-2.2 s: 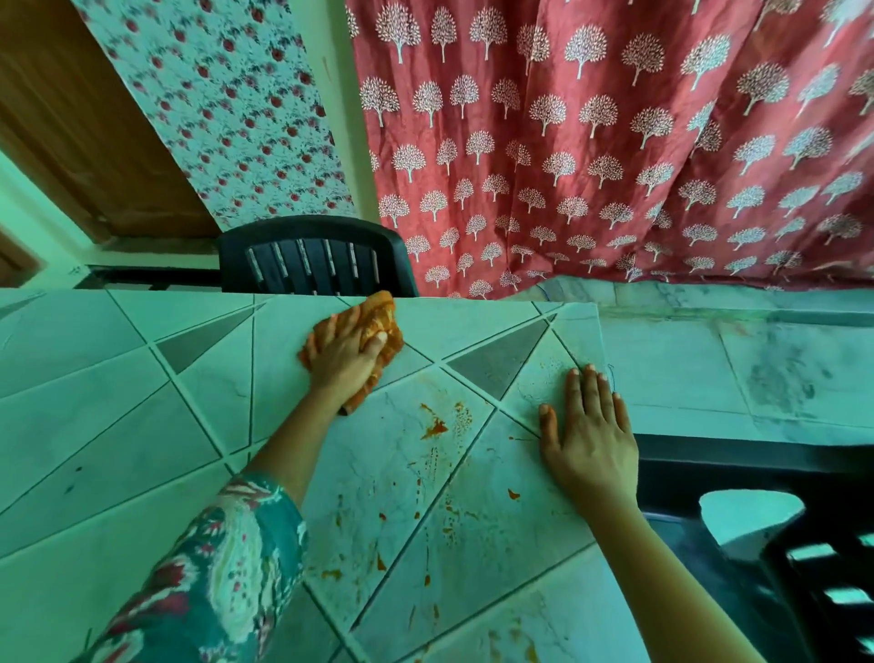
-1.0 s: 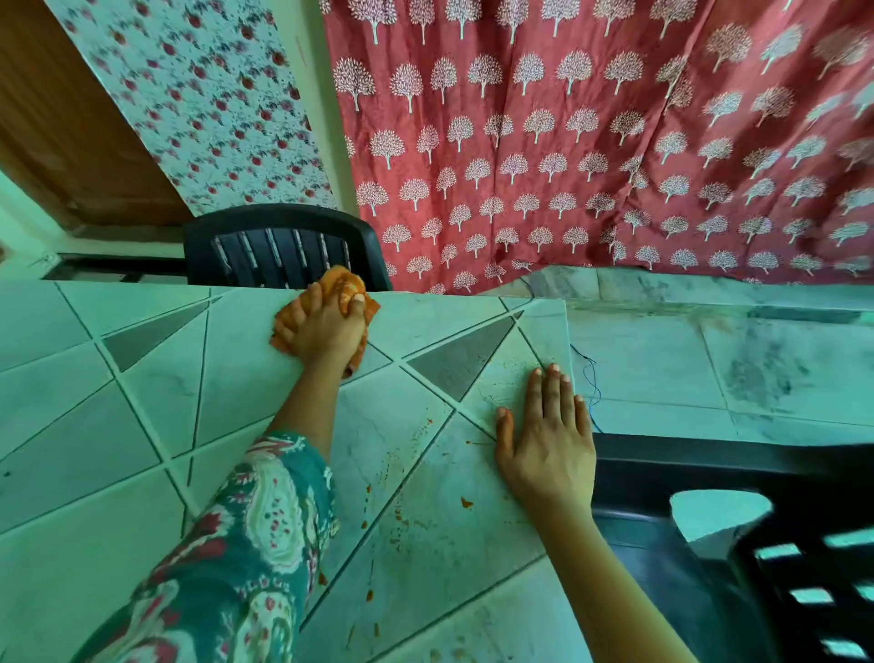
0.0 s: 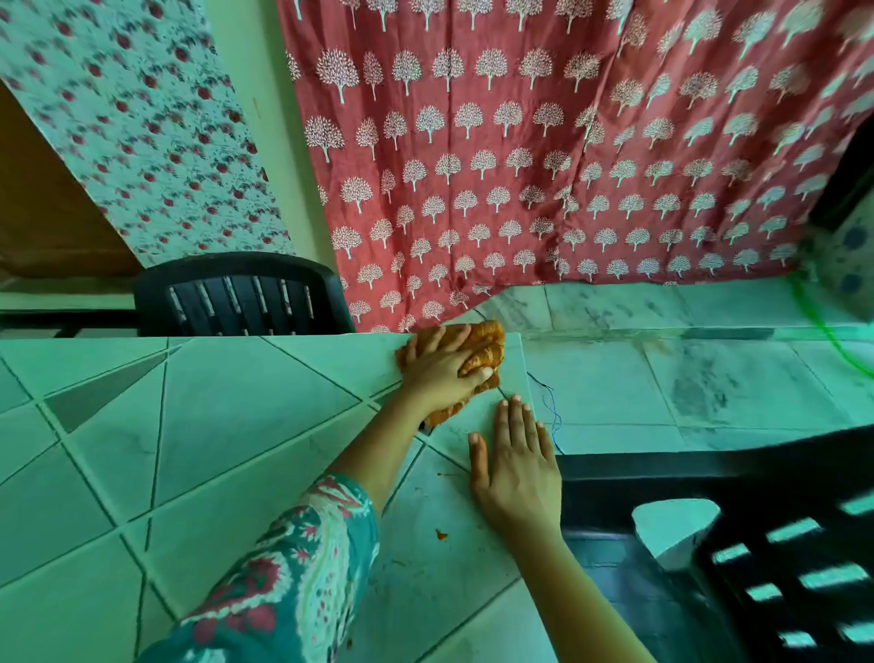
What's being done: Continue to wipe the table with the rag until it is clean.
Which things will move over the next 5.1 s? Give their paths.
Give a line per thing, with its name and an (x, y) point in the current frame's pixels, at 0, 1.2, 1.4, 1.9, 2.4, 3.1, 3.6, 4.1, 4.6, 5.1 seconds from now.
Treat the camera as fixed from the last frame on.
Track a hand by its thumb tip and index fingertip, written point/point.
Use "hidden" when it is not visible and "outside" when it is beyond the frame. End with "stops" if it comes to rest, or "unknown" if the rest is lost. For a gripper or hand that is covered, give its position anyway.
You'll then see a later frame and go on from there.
orange patterned rag: (455, 366) (493, 391) (448, 353) (368, 370) (372, 399) (351, 425) (415, 421) (499, 431) (495, 503) (501, 475)
left hand: (491, 373)/(484, 342) (534, 410)/(538, 379) (491, 351)/(476, 323) (408, 370)/(395, 335) (409, 396)/(401, 360) (394, 415)/(379, 391) (460, 428)/(452, 392) (548, 456)/(549, 406) (553, 552)/(555, 477) (564, 502)/(550, 456)
right hand: (475, 434)/(507, 390) (485, 479)/(518, 459) (482, 481)/(518, 452) (479, 494)/(521, 436) (479, 497)/(517, 441) (490, 583)/(535, 517) (488, 584)/(541, 508) (487, 571)/(545, 514) (503, 641)/(556, 588) (508, 662)/(561, 598)

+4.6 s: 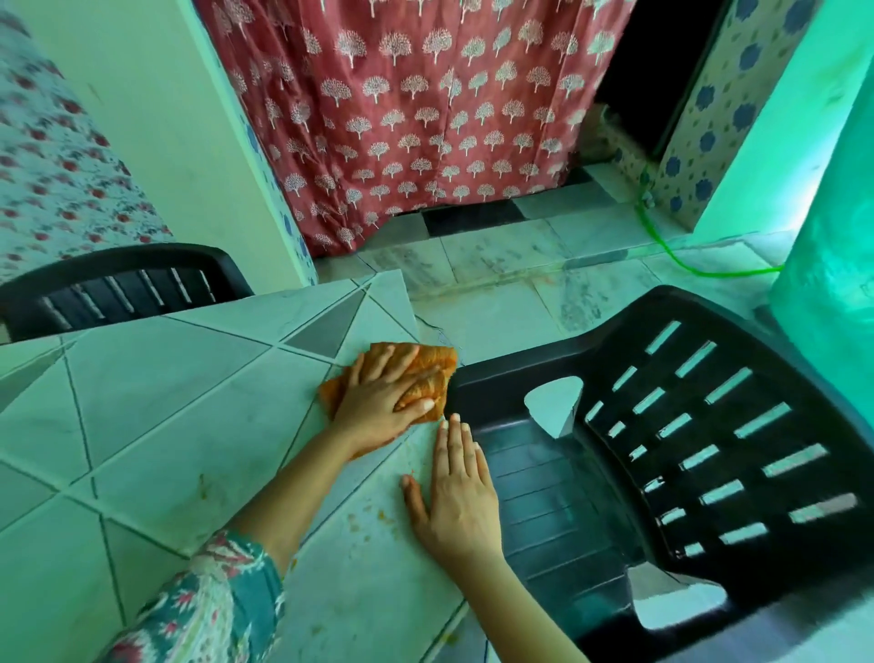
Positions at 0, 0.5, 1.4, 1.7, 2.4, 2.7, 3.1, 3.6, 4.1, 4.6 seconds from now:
orange patterned rag: (391, 387) (397, 372) (290, 414) (299, 495) (261, 505) (150, 507) (222, 511) (171, 597) outside outside
left hand: (433, 403)/(436, 362) (443, 377)/(434, 352) (332, 404)/(313, 377) (352, 480)/(328, 443) (312, 488)/(290, 449) (188, 476)/(166, 456) (268, 490)/(250, 455) (231, 566)/(205, 522) (99, 653)/(63, 618) outside
right hand: (408, 471)/(446, 435) (413, 483)/(450, 439) (414, 487)/(452, 425) (413, 491)/(449, 427) (363, 556)/(409, 478) (364, 558)/(411, 477) (361, 562)/(410, 477) (252, 650)/(312, 566) outside/(283, 560) outside/(281, 558)

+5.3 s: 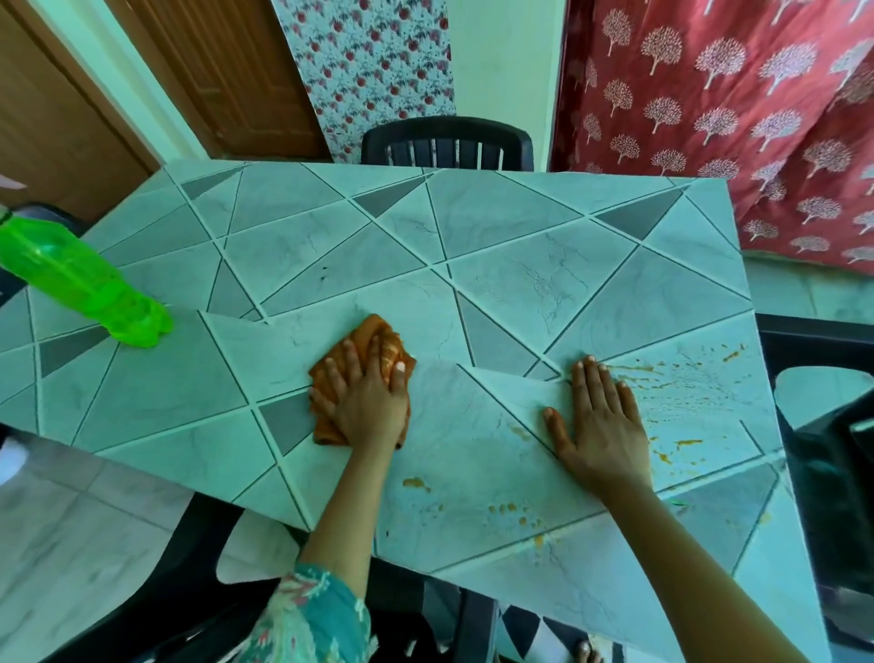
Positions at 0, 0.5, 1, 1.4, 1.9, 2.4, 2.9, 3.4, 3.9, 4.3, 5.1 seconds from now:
orange patterned rag: (362, 383) (403, 344) (450, 377) (586, 387) (572, 327) (562, 334) (596, 361) (643, 383) (718, 394) (678, 399) (701, 361)
left hand: (398, 365)/(372, 345) (446, 325)/(424, 305) (495, 366)/(466, 338) (642, 409)/(636, 371) (632, 336)/(614, 306) (620, 337)/(593, 307) (646, 376)/(630, 335) (683, 414)/(686, 371) (777, 422)/(760, 390) (686, 331)/(676, 334) (766, 394)/(758, 351)
right hand: (551, 407)/(584, 362) (566, 405)/(594, 386) (707, 437)/(740, 388) (698, 434)/(734, 388) (687, 429)/(732, 386) (690, 429)/(720, 411) (719, 474)/(764, 442) (725, 475)/(775, 436) (729, 477)/(789, 436) (738, 480)/(797, 440) (739, 484)/(795, 442)

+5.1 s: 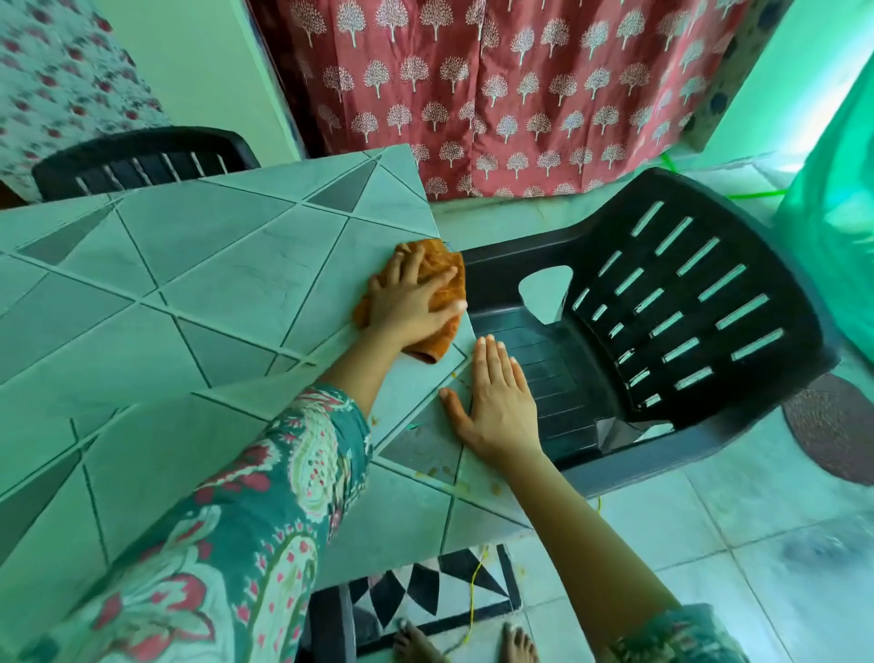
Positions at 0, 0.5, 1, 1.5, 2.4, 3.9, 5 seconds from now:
orange patterned rag: (414, 298) (388, 326) (376, 363) (286, 315) (369, 432) (438, 413) (210, 482)
left hand: (461, 307)/(451, 275) (455, 333)/(421, 291) (391, 336)/(374, 322) (255, 258)/(256, 235) (405, 439)/(416, 384) (476, 435)/(492, 389) (232, 437)/(172, 427)
right hand: (444, 387)/(482, 335) (469, 444)/(501, 383) (469, 442)/(497, 380) (463, 440)/(499, 378) (455, 433)/(490, 373) (468, 467)/(509, 407) (375, 487)/(404, 425)

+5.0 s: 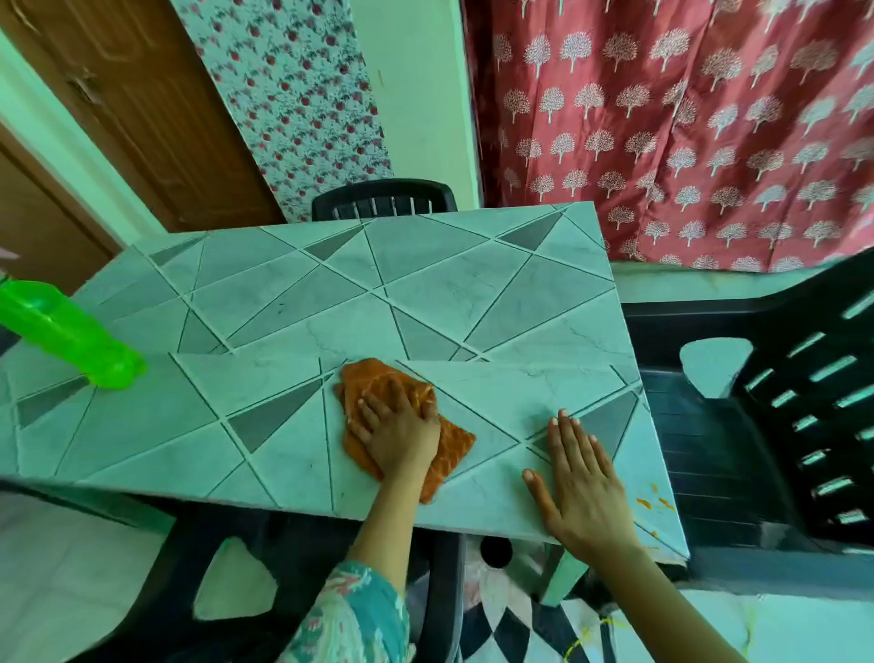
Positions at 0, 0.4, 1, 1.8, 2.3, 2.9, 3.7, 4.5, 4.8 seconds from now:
orange patterned rag: (400, 427) (449, 396) (359, 465) (262, 446) (389, 482) (506, 497) (548, 508) (521, 449) (633, 502)
left hand: (424, 398)/(385, 379) (473, 389)/(463, 358) (396, 459)/(400, 421) (298, 430)/(285, 399) (429, 474)/(424, 427) (559, 498)/(540, 444) (595, 531)/(581, 470) (570, 450)/(551, 407) (693, 517)/(683, 482)
right hand: (530, 468)/(561, 428) (531, 466)/(558, 422) (528, 470)/(556, 415) (527, 469)/(554, 416) (531, 468)/(556, 414) (618, 499)/(629, 439) (645, 508)/(659, 453) (688, 547)/(679, 490) (707, 562)/(717, 484)

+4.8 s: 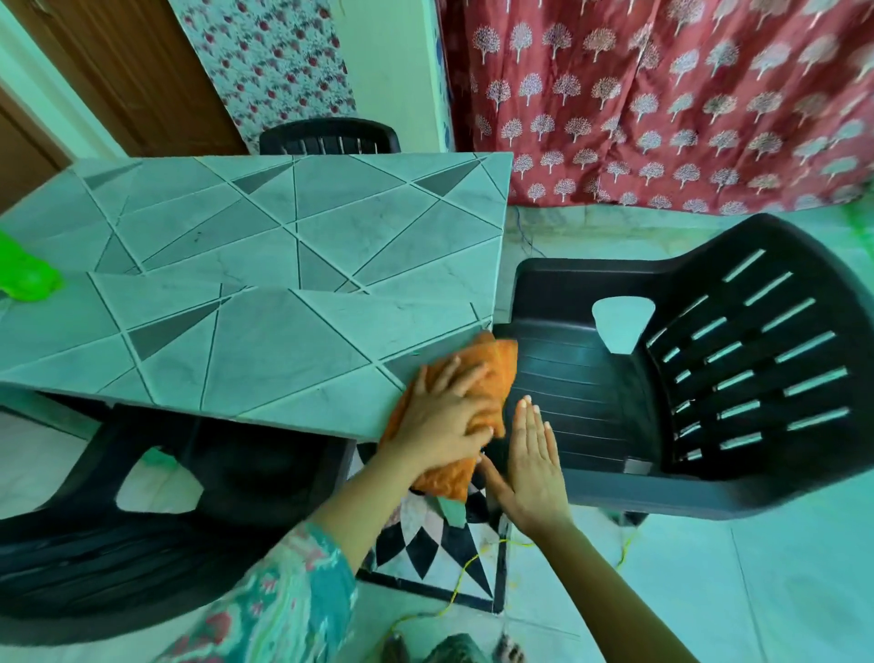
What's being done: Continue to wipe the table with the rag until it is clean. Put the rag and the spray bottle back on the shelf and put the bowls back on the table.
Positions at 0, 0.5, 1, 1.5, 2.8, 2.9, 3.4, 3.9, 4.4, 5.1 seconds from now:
orange patterned rag: (451, 413) (452, 395) (368, 408) (345, 398) (423, 399) (407, 429) (300, 367) (308, 396) (225, 541) (263, 569)
left hand: (492, 425)/(499, 401) (493, 409)/(495, 388) (387, 421)/(400, 381) (352, 414)/(363, 376) (454, 394)/(474, 370) (446, 407)/(458, 397) (306, 311)/(315, 313) (290, 345)/(290, 341) (200, 481)/(198, 412) (165, 514)/(136, 493)
right hand: (477, 454)/(521, 402) (517, 436)/(547, 393) (459, 419)/(480, 378) (472, 417)/(498, 381) (452, 386)/(488, 355) (449, 377)/(481, 345) (345, 311)/(362, 291) (346, 337)/(351, 346) (244, 396)/(235, 395) (267, 328)/(268, 346)

